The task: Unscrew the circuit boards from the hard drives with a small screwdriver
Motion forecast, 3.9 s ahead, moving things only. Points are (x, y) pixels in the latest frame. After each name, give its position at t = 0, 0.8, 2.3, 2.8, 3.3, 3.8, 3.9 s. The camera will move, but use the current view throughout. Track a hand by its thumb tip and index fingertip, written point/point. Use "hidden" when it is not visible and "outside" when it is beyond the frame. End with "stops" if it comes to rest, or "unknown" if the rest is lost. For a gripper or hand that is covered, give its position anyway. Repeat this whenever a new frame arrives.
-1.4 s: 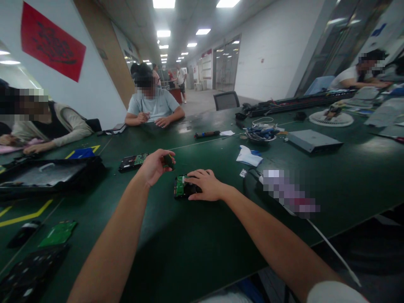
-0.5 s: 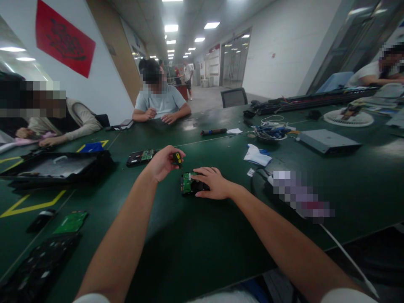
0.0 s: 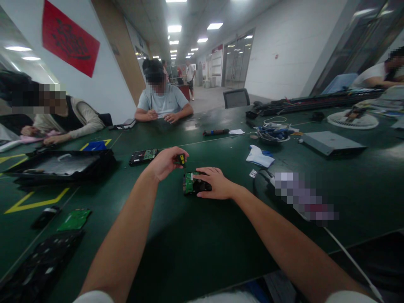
right hand: (198, 197)/(193, 177) (196, 189)/(196, 176) (200, 183)/(195, 176) stops

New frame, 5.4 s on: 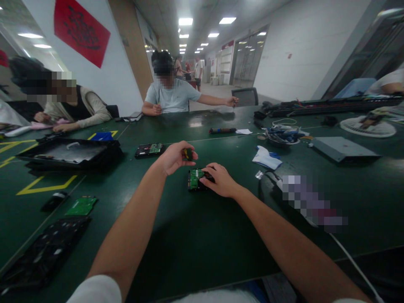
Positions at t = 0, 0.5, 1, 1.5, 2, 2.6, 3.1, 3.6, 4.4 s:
right hand: (202, 180)/(201, 172) (201, 180)/(201, 172) (202, 180)/(201, 172) (202, 180)/(201, 173) (202, 180)/(201, 172) (201, 180)/(201, 173) (201, 180)/(201, 172) (201, 180)/(201, 172) (231, 164)/(226, 162)

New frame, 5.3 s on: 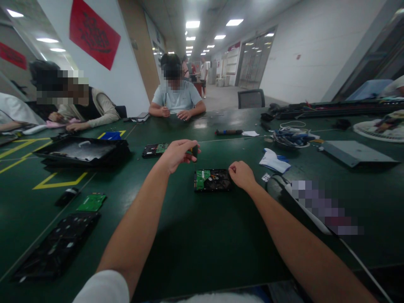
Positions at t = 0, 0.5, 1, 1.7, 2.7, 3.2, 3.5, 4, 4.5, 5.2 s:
green and yellow screwdriver: (195, 152) (197, 154) (197, 154) (197, 154) (194, 152) (195, 152) (197, 152) (196, 147) (193, 149) (191, 139)
left hand: (198, 142)/(200, 148) (201, 145)/(204, 151) (201, 145)/(203, 150) (201, 144)/(203, 150) (198, 141)/(199, 147) (200, 142)/(201, 148) (201, 142)/(202, 148) (198, 130)/(200, 139) (195, 128)/(198, 141) (189, 127)/(191, 126)
right hand: (231, 168)/(230, 170) (232, 167)/(231, 170) (201, 184)/(200, 185) (205, 181)/(204, 183) (219, 169)/(225, 173) (229, 165)/(233, 167) (231, 161)/(235, 168) (231, 162)/(232, 167) (227, 163)/(228, 167) (227, 163)/(233, 169)

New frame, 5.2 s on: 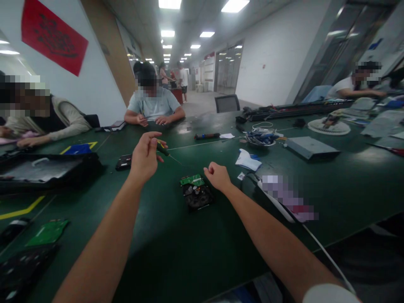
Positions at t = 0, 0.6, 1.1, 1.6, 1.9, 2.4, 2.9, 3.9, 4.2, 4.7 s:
green and yellow screwdriver: (163, 149) (167, 152) (171, 157) (172, 158) (172, 158) (173, 159) (175, 158) (175, 157) (176, 157) (179, 158)
left hand: (159, 137)/(162, 136) (176, 154)/(176, 145) (179, 159)/(180, 152) (179, 160)/(181, 152) (180, 161)/(180, 153) (180, 161)/(181, 154) (182, 161)/(179, 151) (184, 160)/(183, 152) (183, 159)/(184, 151) (186, 161)/(185, 151)
right hand: (205, 168)/(212, 173) (201, 171)/(201, 169) (197, 176)/(195, 175) stops

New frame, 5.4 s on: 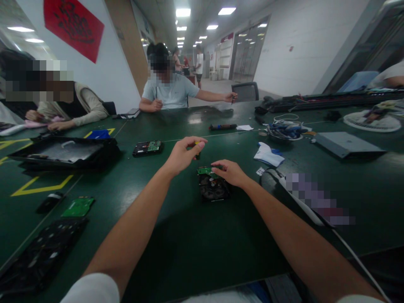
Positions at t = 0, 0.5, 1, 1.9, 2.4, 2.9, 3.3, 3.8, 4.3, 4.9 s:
left hand: (205, 145)/(207, 144) (202, 147)/(203, 150) (194, 143)/(198, 148) (195, 142)/(196, 145) (191, 141)/(196, 145) (192, 141)/(196, 145) (195, 141)/(198, 145) (196, 143)/(199, 146) (197, 142)/(198, 145) (199, 143)/(200, 145)

